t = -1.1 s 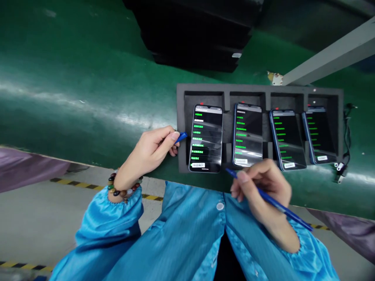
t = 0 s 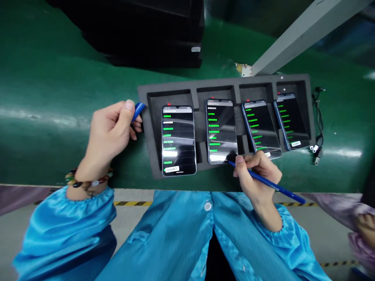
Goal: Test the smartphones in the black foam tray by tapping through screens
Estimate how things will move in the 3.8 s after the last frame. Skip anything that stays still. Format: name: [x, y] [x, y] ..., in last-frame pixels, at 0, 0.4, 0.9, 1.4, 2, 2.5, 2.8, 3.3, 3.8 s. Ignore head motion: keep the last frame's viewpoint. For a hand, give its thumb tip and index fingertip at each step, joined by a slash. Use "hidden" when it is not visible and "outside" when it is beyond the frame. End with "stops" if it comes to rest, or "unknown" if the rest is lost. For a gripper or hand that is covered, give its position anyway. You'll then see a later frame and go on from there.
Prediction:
blue pen: [267, 182] [230, 198] [221, 193] [245, 189] [272, 185] [223, 193] [219, 190] [300, 170] hidden
blue pen cap: [138, 110] [137, 111] [138, 111] [136, 112] [136, 112] [137, 111] [138, 112] [131, 110] [132, 106]
blue smartphone: [179, 140] [179, 140] [179, 140] [179, 140] [179, 140] [179, 140] [179, 140] [179, 140] [165, 128]
blue smartphone: [221, 131] [221, 131] [221, 131] [221, 131] [221, 131] [221, 131] [221, 131] [221, 131] [209, 125]
blue smartphone: [292, 121] [292, 121] [292, 121] [292, 121] [292, 121] [292, 121] [292, 121] [292, 121] [305, 125]
left hand: [134, 101]/[139, 122] [134, 102]/[139, 123] [134, 102]/[139, 124] [134, 102]/[139, 123] [136, 103]/[139, 123] [135, 104]/[139, 124] [134, 104]/[139, 124] [126, 102]/[136, 121] [132, 94]/[142, 113]
right hand: [238, 157]/[249, 174] [199, 170]/[212, 185] [191, 168]/[203, 183] unknown

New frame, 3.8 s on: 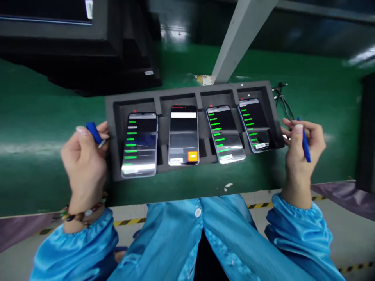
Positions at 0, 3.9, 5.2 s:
blue pen cap: [94, 133] [192, 178] hidden
left hand: [88, 124]/[109, 136] [183, 184]/[187, 175] [98, 142]/[101, 132]

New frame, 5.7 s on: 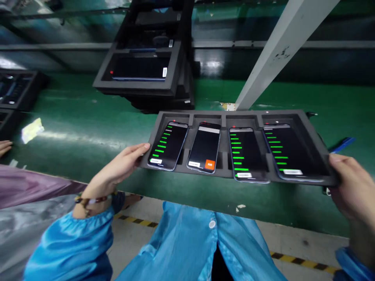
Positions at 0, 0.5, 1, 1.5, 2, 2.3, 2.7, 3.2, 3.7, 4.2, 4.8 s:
black foam tray with four slots: [224, 148] [220, 154] [220, 152] [219, 152] [220, 151] [223, 143] stops
blue smartphone: [168, 145] [170, 149] [167, 137] [167, 137] [171, 147] [183, 132] stops
blue smartphone: [248, 155] [238, 152] [238, 152] [238, 152] [238, 150] [240, 141] stops
blue smartphone: [289, 151] [275, 154] [272, 154] [272, 154] [271, 154] [274, 144] stops
right hand: [331, 154]/[326, 161] [313, 172]/[306, 165] [301, 159]/[297, 142] [304, 159]/[296, 144] [300, 155]/[297, 142] [301, 152]/[292, 139] [287, 149]/[277, 134] [292, 144]/[275, 135] [293, 148]/[279, 138] [293, 148]/[279, 137] [270, 157]/[256, 148]

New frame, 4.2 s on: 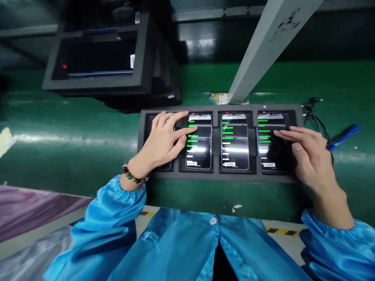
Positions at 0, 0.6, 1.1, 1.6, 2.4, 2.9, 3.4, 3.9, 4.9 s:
left hand: [184, 137]/[196, 130] [172, 139]/[182, 126] [144, 153]/[154, 143] [141, 151]/[153, 143] [140, 148]/[150, 140] [141, 147]/[139, 132] [148, 150]/[141, 130] [156, 137]/[142, 115] [149, 146]/[148, 131]
right hand: [293, 145]/[278, 132] [267, 157]/[252, 147] [215, 166]/[201, 157] [220, 160]/[208, 148] [202, 149]/[197, 134] [199, 144]/[197, 134] [217, 146]/[216, 128] unknown

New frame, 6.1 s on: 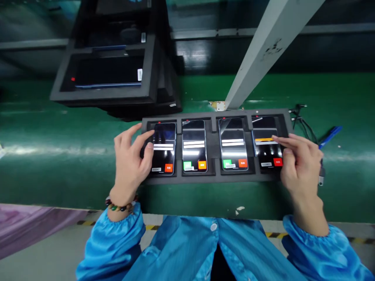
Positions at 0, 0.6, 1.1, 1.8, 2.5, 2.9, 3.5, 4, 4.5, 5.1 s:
black foam tray with four slots: [213, 147] [213, 147] [215, 149] [213, 153] [213, 153] [211, 157] [211, 158] [211, 158] [208, 159] [209, 162]
blue smartphone: [163, 148] [163, 148] [163, 148] [163, 148] [163, 148] [163, 148] [163, 148] [163, 148] [157, 176] [158, 148]
blue smartphone: [195, 146] [195, 146] [195, 146] [195, 146] [195, 146] [195, 146] [195, 160] [196, 162] [195, 165] [193, 146]
blue smartphone: [233, 144] [233, 144] [233, 144] [233, 152] [233, 153] [230, 149] stops
blue smartphone: [268, 142] [267, 145] [274, 147] [265, 144] stops
left hand: [152, 145]/[156, 133] [165, 129]/[160, 127] [156, 127]/[156, 130] [160, 131]/[157, 131] [170, 133]/[158, 133] [138, 139]/[151, 145] [160, 162]/[154, 142] [162, 152]/[159, 143] [137, 150]/[151, 152] [147, 156]/[142, 142]
right hand: [285, 149]/[275, 139] [275, 124]/[273, 121] [296, 124]/[286, 117] [239, 126]/[238, 124] [231, 128]/[234, 125] [198, 131]/[201, 129] [194, 137]/[197, 130] [192, 136]/[196, 133] [191, 136]/[195, 137] [200, 152]/[196, 138]

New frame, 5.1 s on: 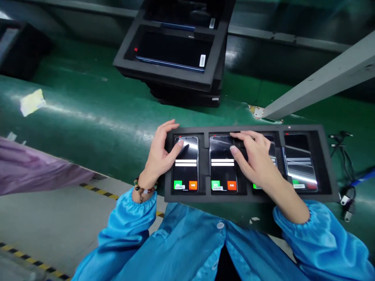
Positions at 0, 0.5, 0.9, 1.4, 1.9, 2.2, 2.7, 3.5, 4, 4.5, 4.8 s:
black foam tray with four slots: [244, 165] [242, 163] [246, 164] [243, 149] [241, 147] [247, 148] [245, 147] stops
left hand: [182, 141]/[179, 127] [181, 182]/[175, 150] [179, 168]/[176, 144] [182, 139]/[179, 117] [180, 128]/[178, 115] [179, 127]/[178, 115] [176, 126]/[178, 117] [178, 138]/[179, 119] [194, 139]/[187, 113] [204, 127]/[203, 108] [221, 129]/[221, 109]
right hand: [236, 151]/[234, 137] [252, 200]/[239, 190] [314, 206]/[298, 189] [338, 185]/[331, 165] [320, 185]/[309, 169] [317, 187]/[305, 172] [283, 177]/[273, 164] [239, 174]/[228, 163] [320, 162]/[317, 148] unknown

